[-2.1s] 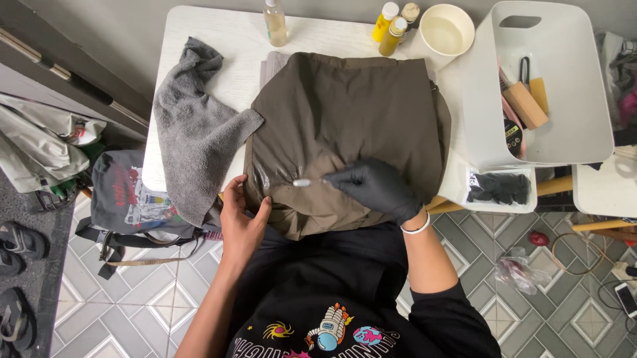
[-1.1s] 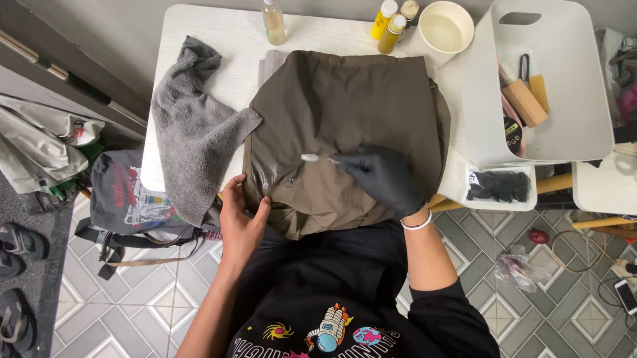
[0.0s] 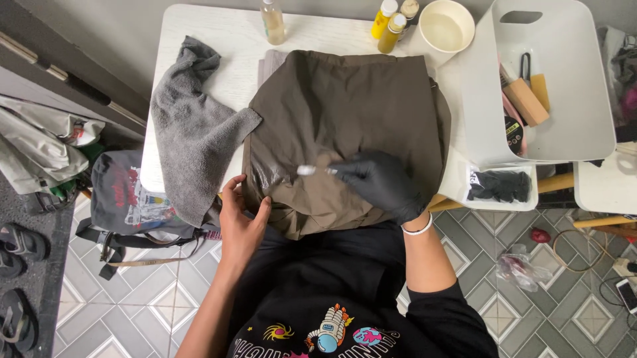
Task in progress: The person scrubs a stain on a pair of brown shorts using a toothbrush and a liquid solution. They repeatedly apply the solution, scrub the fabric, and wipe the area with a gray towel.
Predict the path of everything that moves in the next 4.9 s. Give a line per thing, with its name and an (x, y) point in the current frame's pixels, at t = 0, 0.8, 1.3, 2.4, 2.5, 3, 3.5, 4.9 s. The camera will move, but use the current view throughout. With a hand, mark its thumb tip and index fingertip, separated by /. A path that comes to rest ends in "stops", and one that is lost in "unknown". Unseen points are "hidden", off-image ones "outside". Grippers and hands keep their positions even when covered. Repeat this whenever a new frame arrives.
clear toothbrush: (324, 170) (322, 118) (328, 106) (320, 111) (320, 110) (319, 110) (331, 109) (449, 35)
gray towel: (194, 133) (209, 137) (237, 185) (207, 182) (200, 180) (175, 140) stops
left hand: (266, 201)/(242, 177) (203, 74)/(196, 62) (299, 189)/(312, 170) (251, 187)/(257, 177) (244, 186)/(243, 179) (162, 72)/(159, 72) (253, 160)/(244, 136) (270, 183)/(246, 163)
right hand: (341, 174)/(331, 167) (336, 128)/(329, 121) (341, 123)/(336, 111) (333, 126)/(327, 113) (333, 128)/(327, 111) (334, 128)/(328, 111) (343, 124)/(340, 113) (461, 43)/(452, 53)

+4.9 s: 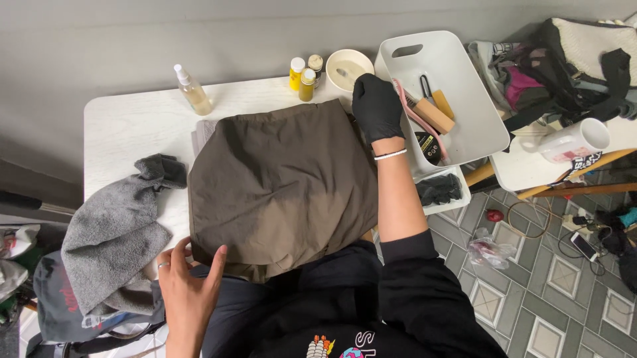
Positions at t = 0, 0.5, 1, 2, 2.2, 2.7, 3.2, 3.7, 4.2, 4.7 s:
clear toothbrush: (352, 80) (352, 84) (357, 86) (279, 216) (277, 217) (280, 227) (284, 226) (290, 214) (291, 208) (294, 212)
left hand: (224, 253)/(195, 239) (228, 257)/(185, 236) (227, 262)/(184, 239) (267, 248)/(256, 202) (271, 244)/(258, 202) (269, 245)/(259, 202) (269, 244)/(263, 203) (265, 239)/(266, 202) (261, 242)/(265, 201) (262, 243)/(267, 198)
right hand: (364, 84)/(360, 93) (363, 92)/(360, 95) (367, 97)/(364, 95) (301, 219)/(285, 214) (297, 217)/(281, 213) (295, 229)/(283, 225) (299, 227)/(288, 223) (302, 215)/(290, 210) stops

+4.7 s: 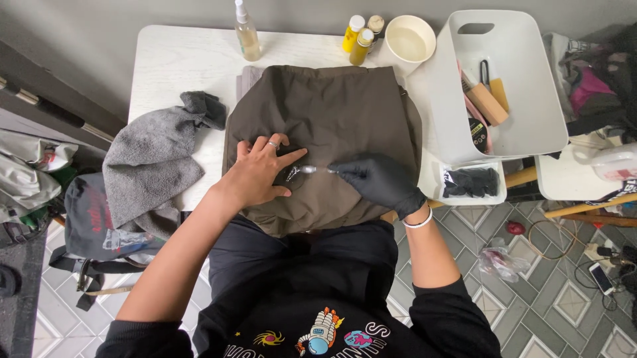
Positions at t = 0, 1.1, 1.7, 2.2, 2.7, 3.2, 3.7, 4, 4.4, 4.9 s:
clear toothbrush: (326, 170) (333, 168) (330, 172) (327, 160) (322, 171) (316, 176) (309, 167) (304, 179) (304, 180) (319, 166)
right hand: (337, 171)/(328, 166) (350, 171)/(340, 165) (343, 171)/(333, 166) (341, 161)/(332, 158) (332, 171)/(321, 166) (328, 177)/(317, 173) (319, 169)/(309, 163) (317, 175)/(306, 172) (318, 182)/(308, 177) (329, 166)/(320, 162)

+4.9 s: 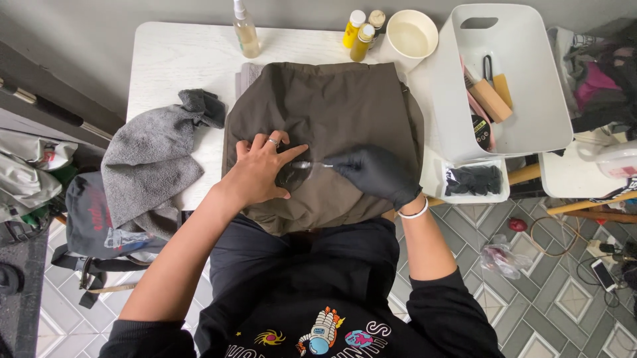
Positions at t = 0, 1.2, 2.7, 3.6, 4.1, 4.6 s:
clear toothbrush: (320, 165) (335, 172) (345, 163) (340, 170) (326, 173) (321, 165)
left hand: (285, 200)/(299, 151) (311, 196)/(318, 149) (308, 195)/(315, 147) (305, 195)/(308, 139) (286, 200)/(298, 142) (284, 202)/(298, 144)
right hand: (330, 166)/(321, 161) (350, 172)/(340, 167) (360, 165)/(350, 159) (352, 171)/(342, 166) (340, 173)/(331, 169) (335, 166)/(324, 161)

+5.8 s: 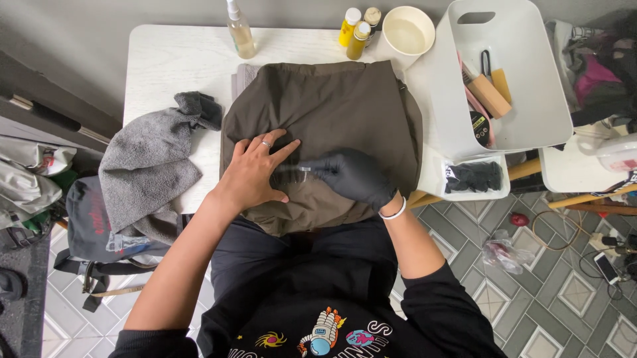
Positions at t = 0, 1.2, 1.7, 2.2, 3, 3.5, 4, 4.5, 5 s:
clear toothbrush: (301, 169) (325, 162) (332, 172) (340, 177) (342, 175) (342, 170) (345, 160) (333, 173) (323, 164)
left hand: (283, 204)/(295, 145) (283, 204)/(295, 144) (282, 205)/(296, 144) (282, 204)/(296, 144) (313, 195)/(312, 144) stops
right hand: (313, 172)/(300, 168) (336, 165)/(327, 160) (348, 172)/(337, 167) (356, 178)/(345, 172) (356, 175)/(346, 171) (356, 170)/(347, 165) (364, 163)/(353, 157) (346, 174)/(336, 170) (337, 169)/(328, 163)

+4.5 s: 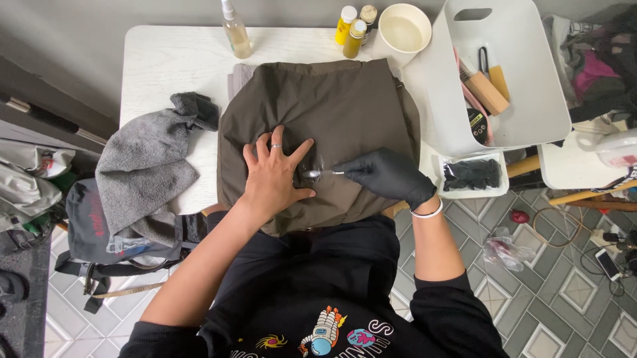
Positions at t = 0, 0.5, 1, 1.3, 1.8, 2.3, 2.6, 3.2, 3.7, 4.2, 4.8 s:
clear toothbrush: (330, 173) (320, 164) (309, 175) (305, 163) (311, 174) (352, 125) (331, 100) (337, 90) (336, 92) (338, 92) (348, 86)
gray towel: (149, 163) (149, 163) (149, 163) (149, 163) (149, 163) (149, 163) (134, 166) (211, 185) (178, 195) (210, 192) (187, 165)
left hand: (310, 198)/(309, 142) (309, 196)/(308, 141) (301, 200)/(301, 130) (282, 201)/(279, 132) (282, 201)/(296, 146) (275, 161)/(274, 120) (206, 127)/(197, 106) (315, 178)/(326, 164) (261, 165)/(259, 152) (310, 187)/(317, 176) (151, 118)/(163, 118)
right hand: (343, 173)/(333, 169) (334, 168)/(325, 162) (320, 172)/(309, 168) (318, 168)/(309, 160) (325, 173)/(315, 169) (366, 133)/(357, 122) (347, 115)/(339, 102) (353, 109)/(345, 96) (351, 114)/(344, 99) (354, 112)/(347, 100) (364, 115)/(351, 103)

